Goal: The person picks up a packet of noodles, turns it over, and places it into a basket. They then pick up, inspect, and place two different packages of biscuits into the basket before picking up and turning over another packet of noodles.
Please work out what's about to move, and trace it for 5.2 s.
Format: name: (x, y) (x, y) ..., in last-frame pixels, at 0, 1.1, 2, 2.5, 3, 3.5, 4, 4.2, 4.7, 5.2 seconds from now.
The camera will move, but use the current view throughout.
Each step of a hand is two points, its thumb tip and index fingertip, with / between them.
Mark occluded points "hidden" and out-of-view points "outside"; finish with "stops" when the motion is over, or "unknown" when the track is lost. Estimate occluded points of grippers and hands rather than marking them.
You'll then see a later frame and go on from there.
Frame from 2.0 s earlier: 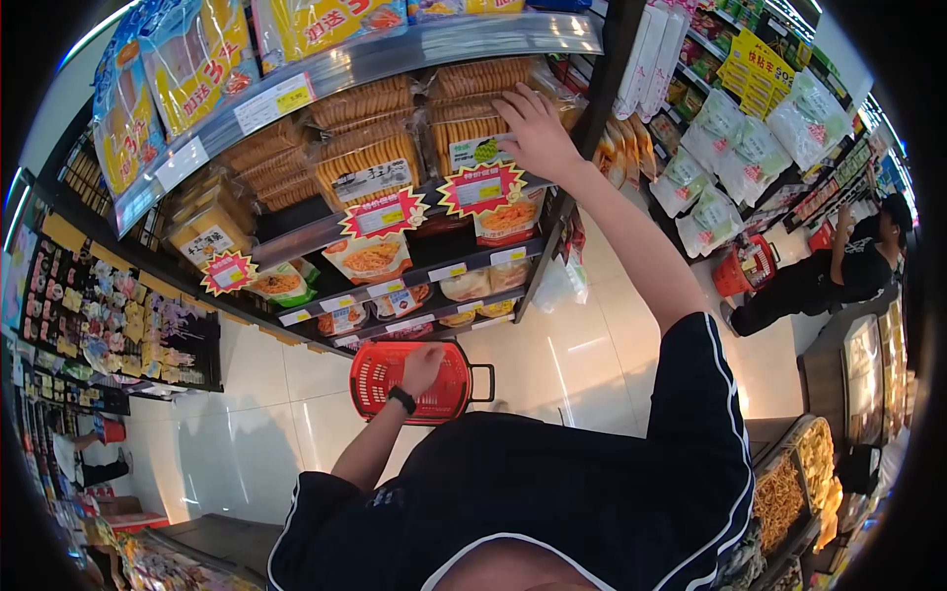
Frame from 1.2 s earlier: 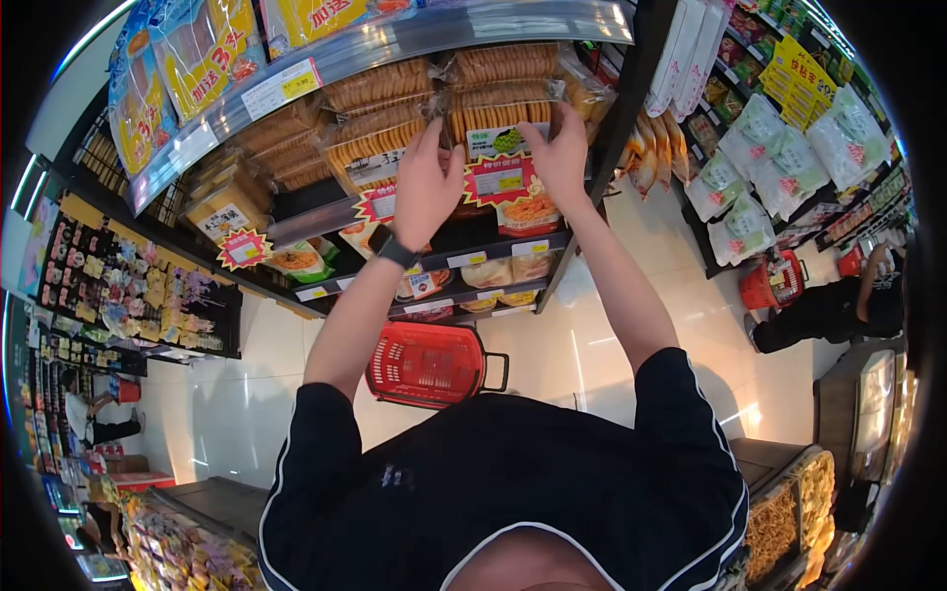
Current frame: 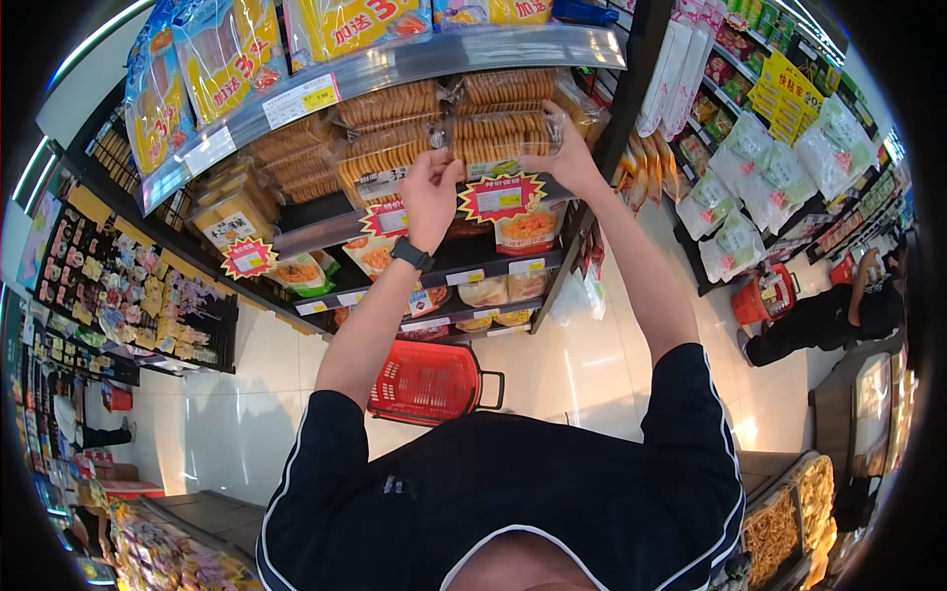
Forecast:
clear biscuit pack with lemon label: (502, 145) (400, 312) (348, 370) (361, 349) (382, 348) (362, 347) (364, 365) (366, 363) (367, 368) (379, 365)
left hand: (456, 163)/(449, 158) (361, 348)/(357, 285) (315, 384)/(325, 347) (324, 364)/(334, 329) (343, 366)/(350, 326) (317, 350)/(341, 334) (317, 372)/(332, 342) (320, 370)/(343, 346) (321, 376)/(337, 343) (337, 372)/(350, 343)
right hand: (522, 159)/(542, 106) (426, 307)/(447, 249) (371, 354)/(384, 330) (401, 347)/(411, 309) (426, 349)/(436, 304) (407, 347)/(413, 308) (408, 370)/(420, 316) (413, 370)/(421, 320) (413, 378)/(422, 317) (406, 389)/(429, 317)

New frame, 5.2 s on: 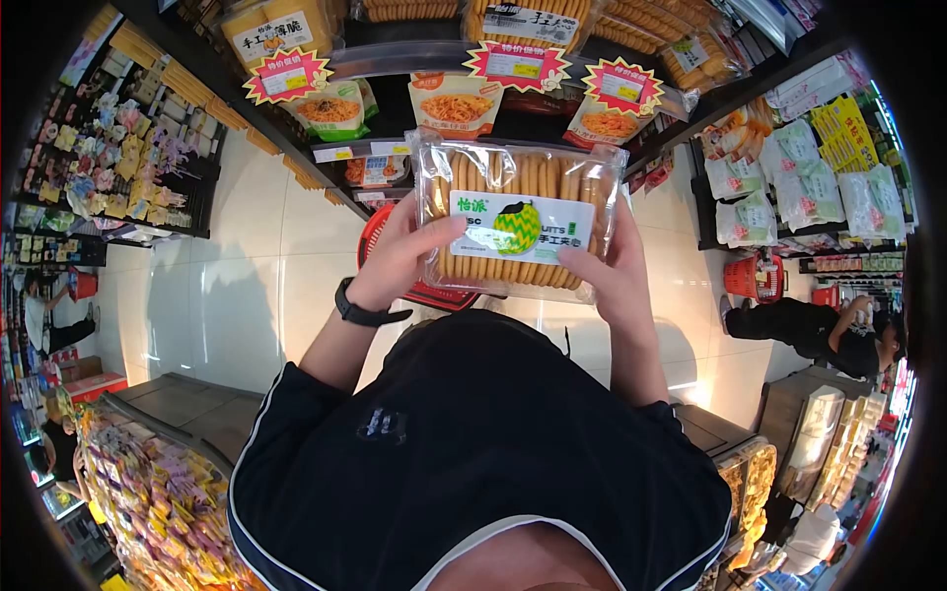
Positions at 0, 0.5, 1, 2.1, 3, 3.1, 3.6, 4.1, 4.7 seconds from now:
clear biscuit pack with lemon label: (516, 219) (487, 261) (526, 189) (446, 257) (434, 261) (438, 260) (445, 265) (452, 265) (465, 267)
left hand: (454, 218)/(462, 185) (426, 176)/(485, 161) (442, 239)/(444, 171) (423, 257)/(417, 177) (436, 310)/(448, 288) (439, 300)/(451, 280) (455, 289)/(447, 276) (425, 299)/(424, 286) (448, 310)/(452, 299)
right hand: (562, 256)/(591, 178) (535, 236)/(486, 239) (595, 210)/(579, 181) (571, 294)/(562, 211) (457, 265)/(449, 272) (459, 268)/(455, 271) (448, 266)/(456, 258) (458, 267)/(460, 263) (479, 269)/(481, 271)

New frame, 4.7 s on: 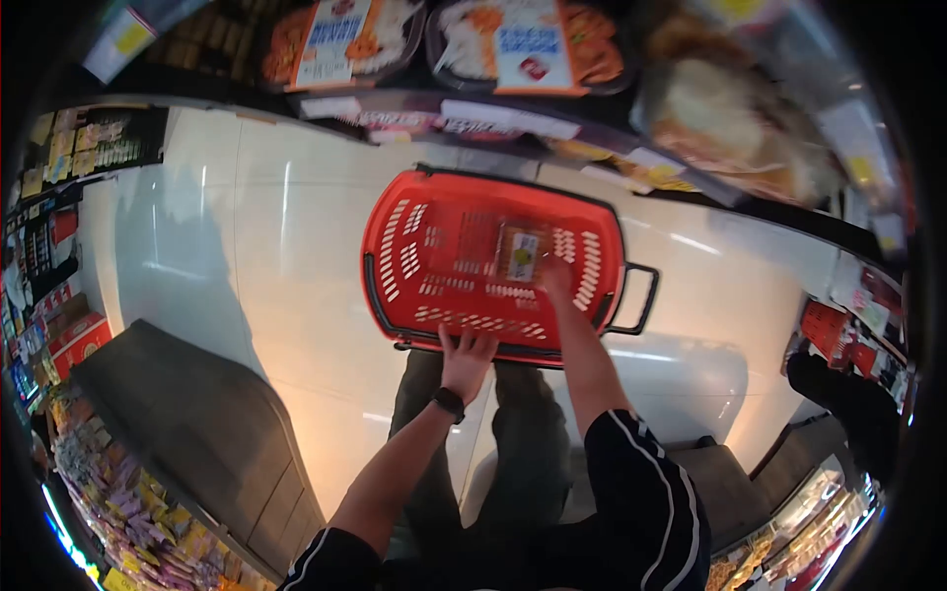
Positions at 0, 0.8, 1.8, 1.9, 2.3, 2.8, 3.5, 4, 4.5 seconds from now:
clear biscuit pack with lemon label: (522, 253) outside stops
left hand: (482, 358)/(492, 337) outside unknown
right hand: (544, 259)/(545, 258) (841, 501)/(836, 490) unknown

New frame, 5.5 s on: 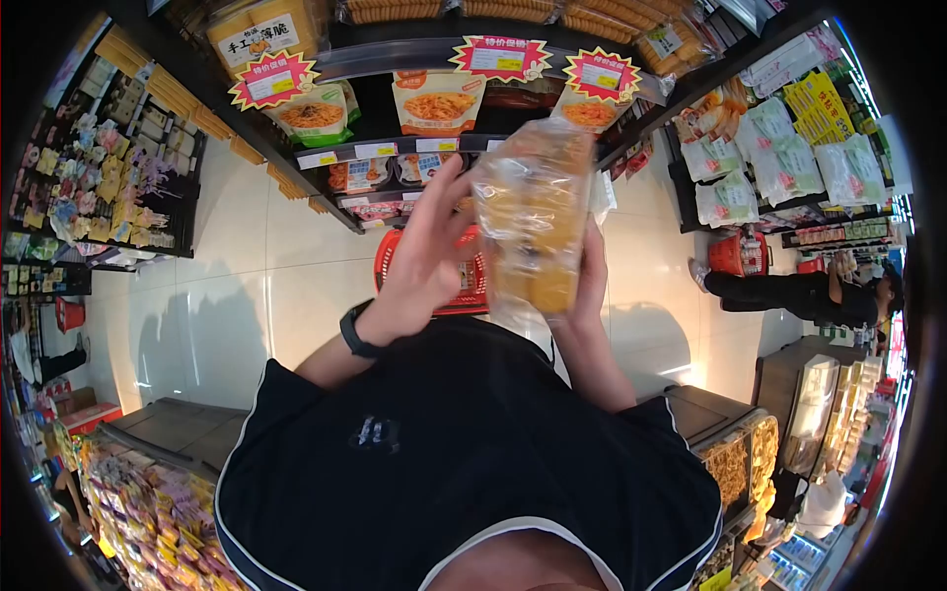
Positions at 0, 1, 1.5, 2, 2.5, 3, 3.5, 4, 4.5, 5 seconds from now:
clear sandwich biscuit pack with black-and-white label: (536, 225) (498, 231) (496, 229) (493, 233) (488, 234) (489, 231) (483, 249) (460, 268) (451, 282) (455, 264)
left hand: (469, 273)/(452, 157) (435, 259)/(425, 178) (439, 260)/(421, 171) (437, 265)/(418, 165) (424, 259)/(416, 172) (417, 241)/(430, 184) (433, 255)/(434, 194) (446, 307)/(455, 261) (444, 328)/(446, 297) (426, 364)/(409, 354)
right hand: (588, 218)/(562, 195) (608, 240)/(589, 205) (602, 238)/(588, 201) (599, 251)/(588, 201) (584, 248)/(581, 212) (572, 249)/(582, 223) (552, 272)/(569, 239) (513, 257)/(491, 262) (463, 295)/(465, 294) (462, 269)/(463, 265)

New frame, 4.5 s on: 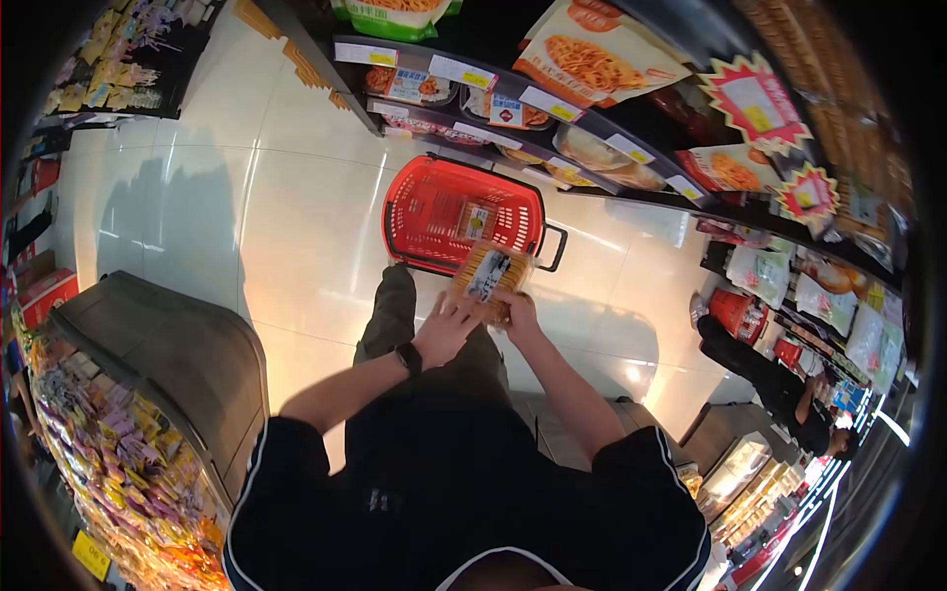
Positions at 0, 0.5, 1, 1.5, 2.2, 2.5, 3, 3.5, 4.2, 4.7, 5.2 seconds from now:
clear sandwich biscuit pack with black-and-white label: (490, 278) (480, 218) (478, 225) (478, 228) (478, 228) (478, 228) (478, 228) (478, 228) (478, 228) hidden hidden
clear thin cracker pack with cartoon chef label: hidden hidden hidden hidden hidden hidden hidden hidden hidden (597, 406) (591, 437)
left hand: (466, 338)/(482, 304) (420, 341)/(402, 322) (425, 342)/(407, 322) (426, 330)/(412, 318) (381, 311)/(380, 295) (295, 252)/(290, 243) (250, 132)/(253, 87) unknown
right hand: (495, 294)/(496, 288) (487, 227)/(489, 221) (489, 234)/(490, 229) (478, 281)/(478, 280) (505, 258)/(510, 254) outside unknown

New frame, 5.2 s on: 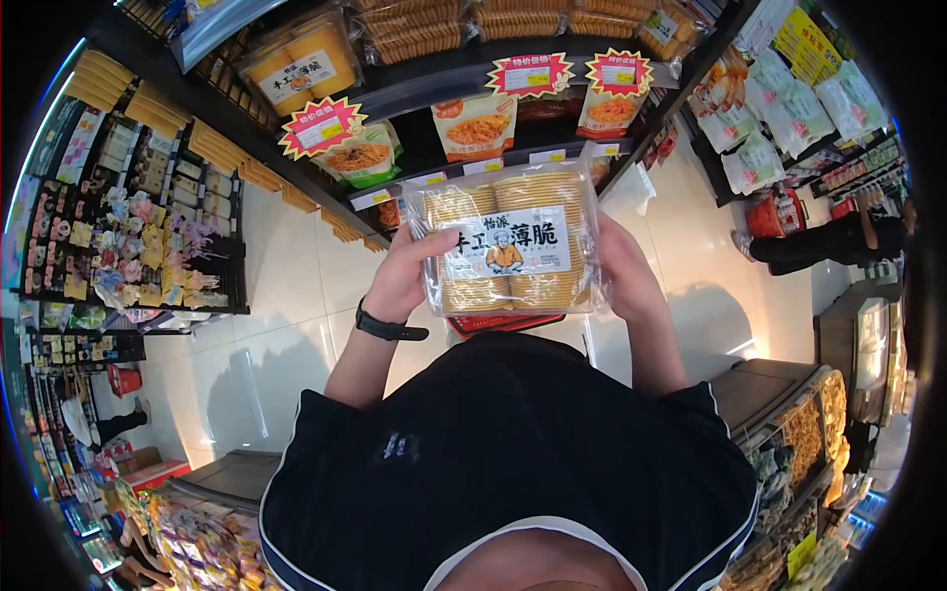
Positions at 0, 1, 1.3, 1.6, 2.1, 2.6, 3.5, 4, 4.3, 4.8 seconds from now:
clear thin cracker pack with cartoon chef label: (506, 244) (527, 241) (491, 245) (492, 270) (489, 268) (487, 256) (471, 254) (477, 249) stops
left hand: (449, 233)/(458, 206) (456, 328)/(454, 228) (448, 279)/(433, 222) (416, 281)/(437, 227) (417, 281)/(429, 226) (417, 275)/(434, 222) (403, 275)/(414, 216) (405, 260)/(429, 220) stops
right hand: (597, 231)/(567, 209) (572, 201)/(549, 190) (570, 223)/(570, 203) (601, 212)/(553, 199) (561, 240)/(539, 205) (577, 214)/(543, 201) (560, 212)/(529, 197) (567, 210)/(538, 197) stops

